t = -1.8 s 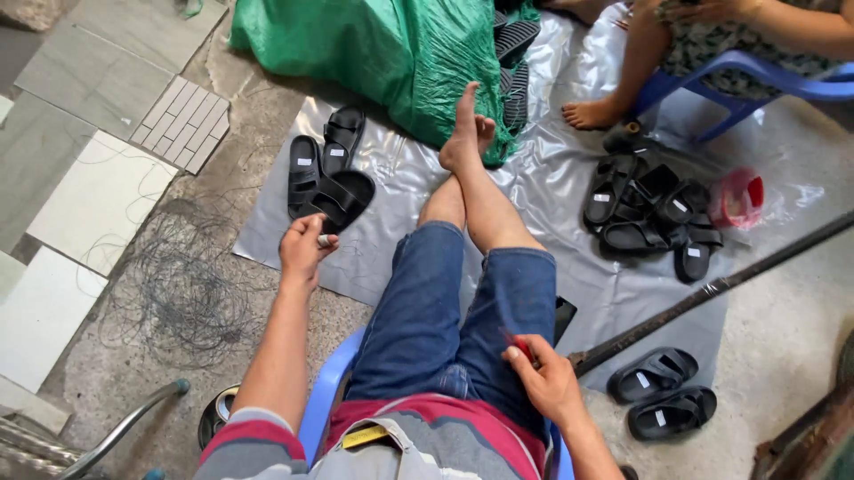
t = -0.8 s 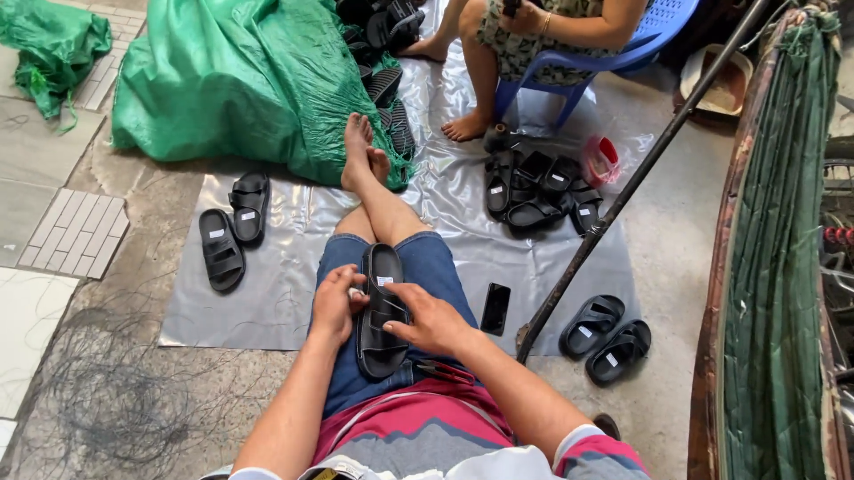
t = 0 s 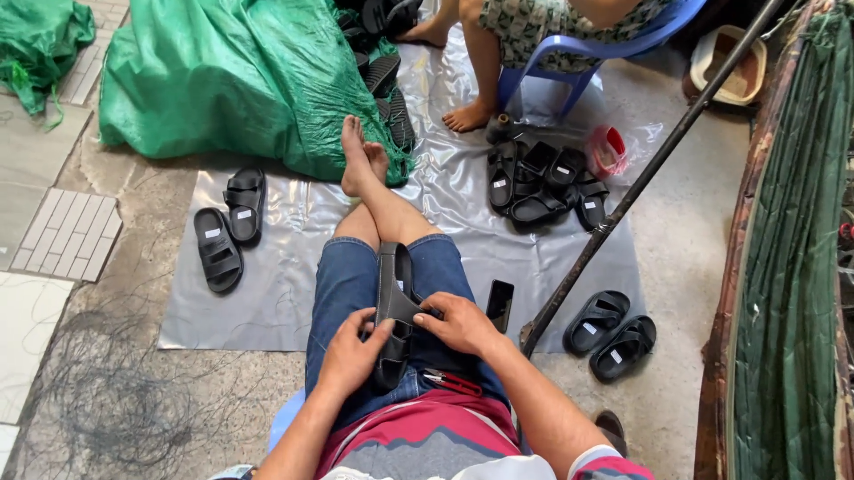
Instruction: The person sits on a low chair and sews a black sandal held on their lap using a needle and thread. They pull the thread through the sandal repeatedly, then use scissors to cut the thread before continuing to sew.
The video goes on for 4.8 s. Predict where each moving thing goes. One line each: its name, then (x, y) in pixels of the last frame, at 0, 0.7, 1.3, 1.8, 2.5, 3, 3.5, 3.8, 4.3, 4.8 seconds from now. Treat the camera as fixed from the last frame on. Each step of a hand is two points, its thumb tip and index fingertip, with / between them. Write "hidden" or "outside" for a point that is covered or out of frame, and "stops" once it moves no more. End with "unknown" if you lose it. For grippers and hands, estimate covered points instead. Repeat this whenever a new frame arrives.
black sandal: (394, 313) (393, 303) (401, 306) (400, 299) (395, 295) (396, 296) (396, 300) stops
wooden-handled sewing awl: hidden hidden hidden hidden (420, 328) (417, 342) stops
left hand: (391, 321)/(375, 312) (407, 323)/(384, 309) (417, 352)/(394, 315) (421, 340)/(399, 305) (408, 366)/(389, 314) (409, 364)/(394, 313) (409, 362)/(394, 315) (409, 362)/(394, 315) (411, 367)/(396, 319) (418, 365)/(402, 319)
right hand: (416, 318)/(420, 312) (402, 317)/(403, 299) (417, 310)/(410, 297) (424, 306)/(419, 293) (438, 330)/(421, 325) (432, 343)/(411, 341) (437, 343)/(415, 341) (441, 342)/(414, 341) (437, 351)/(416, 343) (433, 344)/(416, 341)

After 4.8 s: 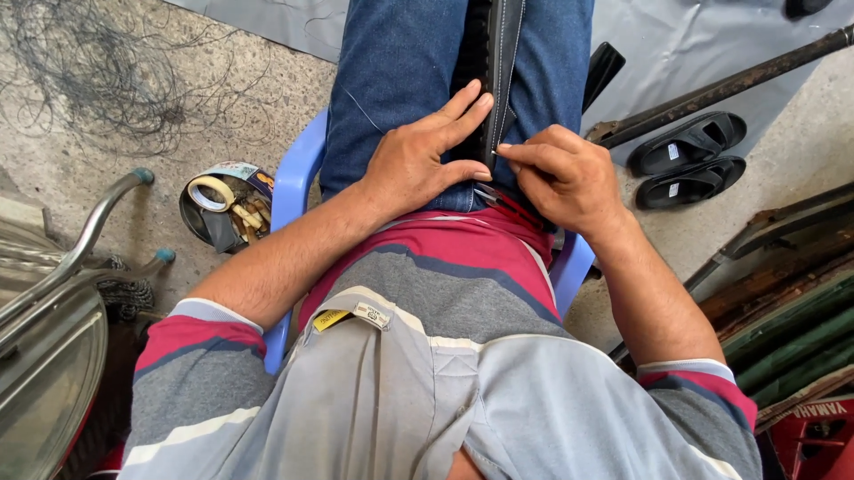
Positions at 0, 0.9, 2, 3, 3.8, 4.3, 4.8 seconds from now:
wooden-handled sewing awl: (504, 155) (489, 156) (507, 175) (487, 154) hidden hidden hidden
length of sewing thread: (360, 109) (360, 109) (469, 144) (464, 143) (467, 147) (474, 155) hidden
left hand: (486, 175)/(490, 99) (457, 219)/(401, 55) (458, 172)/(465, 132) (454, 161)/(451, 127) (357, 132)/(359, 41) unknown
right hand: (522, 159)/(501, 148) (486, 158)/(479, 143) (503, 139)/(498, 125) (505, 177)/(492, 150) (744, 141)/(786, 100) (532, 161)/(526, 149) (604, 61)/(612, 58)

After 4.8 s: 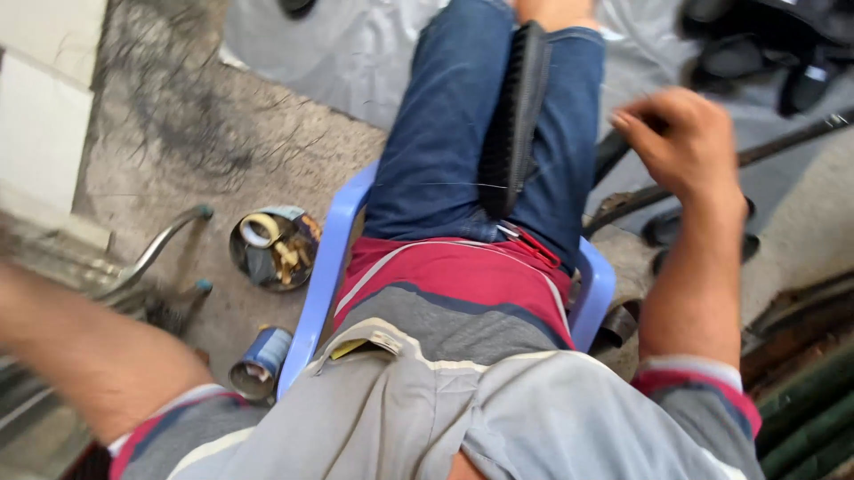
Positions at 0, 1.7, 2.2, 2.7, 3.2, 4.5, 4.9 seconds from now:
wooden-handled sewing awl: hidden (552, 148) hidden hidden (687, 100) (522, 196) (519, 197)
length of sewing thread: hidden hidden (590, 162) (577, 167) (567, 172) stops
right hand: (613, 123)/(620, 122) (523, 132)/(531, 125) (592, 153)/(589, 145) unknown

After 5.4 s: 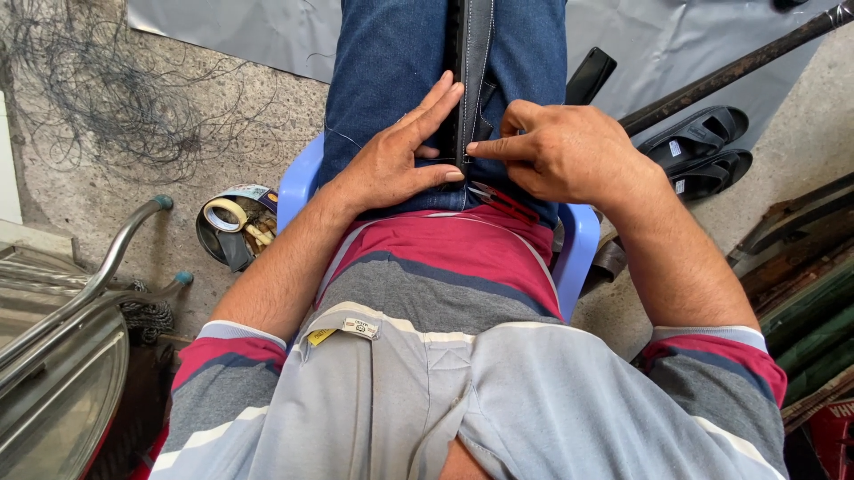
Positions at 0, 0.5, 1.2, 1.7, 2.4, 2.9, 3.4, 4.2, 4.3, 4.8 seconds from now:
wooden-handled sewing awl: (476, 157) (467, 159) (485, 155) (498, 154) hidden hidden hidden hidden hidden (493, 158)
left hand: (457, 178)/(459, 87) (458, 175)/(468, 86) (475, 178)/(482, 86) (433, 133)/(430, 61) (541, 254)/(572, 159) (552, 299)/(594, 245) (561, 326)/(606, 271) (529, 272)/(554, 239) (530, 273)/(555, 237) (446, 181)/(465, 146)
right hand: (508, 163)/(472, 145) (496, 174)/(472, 146) (496, 157)/(488, 150) (497, 126)/(494, 104) (479, 136)/(482, 101) (467, 142)/(472, 106) (456, 179)/(460, 144) (450, 190)/(455, 156) (449, 190)/(454, 156) (491, 173)/(498, 155)

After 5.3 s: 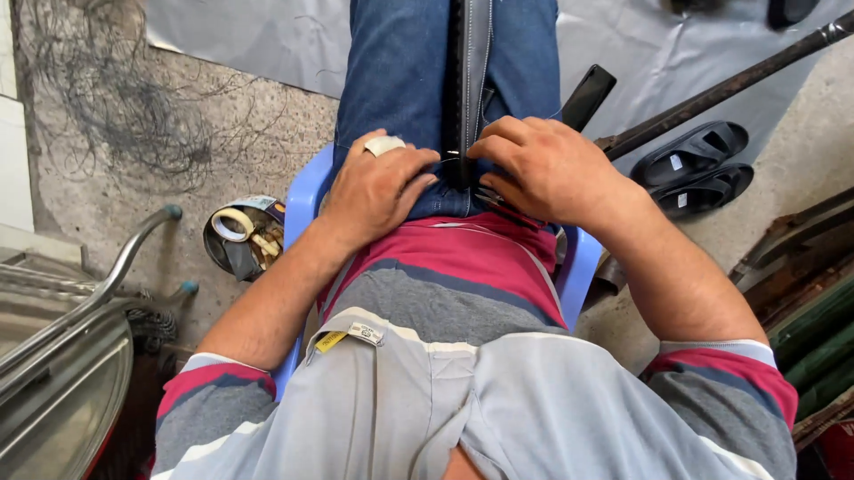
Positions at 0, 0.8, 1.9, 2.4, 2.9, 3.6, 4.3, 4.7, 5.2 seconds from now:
black sandal: (466, 80) (466, 80) (473, 75) (473, 75) (469, 85) stops
wooden-handled sewing awl: (470, 155) (477, 146) (516, 133) (513, 134) (498, 141) (500, 154) (501, 168) (499, 148) (502, 132)
length of sewing thread: hidden (457, 146) (499, 144) (479, 141) (473, 156) (510, 127) (509, 103) (500, 97) (487, 111)
left hand: (431, 176)/(434, 152) (447, 149)/(457, 138) (488, 171)/(489, 125) (477, 151)/(480, 139) (463, 165)/(465, 156) (461, 177)/(462, 170) (458, 173)/(462, 173) (460, 180)/(459, 173) (442, 171)/(447, 144)
right hand: (482, 174)/(479, 153) (489, 159)/(471, 139) (550, 148)/(517, 118) (487, 146)/(487, 130) (483, 145)/(501, 152) (692, 73)/(700, 109) (491, 174)/(490, 160) (487, 147)/(485, 140) (477, 138)/(479, 130)

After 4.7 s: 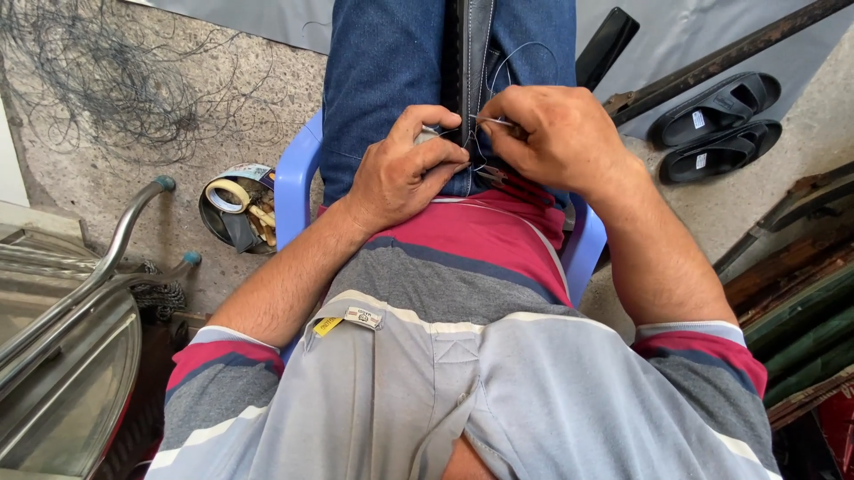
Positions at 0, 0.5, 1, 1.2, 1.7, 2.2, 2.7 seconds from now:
black sandal: (470, 67) (469, 60) (469, 60) (469, 60) (469, 60) (469, 60) (474, 25)
wooden-handled sewing awl: (504, 125) (508, 107) (510, 105) (516, 105) (523, 120) (538, 108) (531, 103)
length of sewing thread: (507, 67) (491, 84) (496, 81) (493, 84) (476, 125) (477, 127) (492, 113)
left hand: (461, 162)/(460, 155) (440, 154)/(446, 123) (423, 205)/(452, 206) (459, 171)/(451, 105) (430, 153)/(444, 112) (410, 110)/(393, 61) (466, 143)/(462, 61)
right hand: (491, 125)/(489, 117) (480, 113)/(482, 104) (477, 112)/(482, 104) (481, 114)/(486, 105) (484, 131)/(489, 118) (511, 108)/(515, 82) (507, 114)/(505, 79)

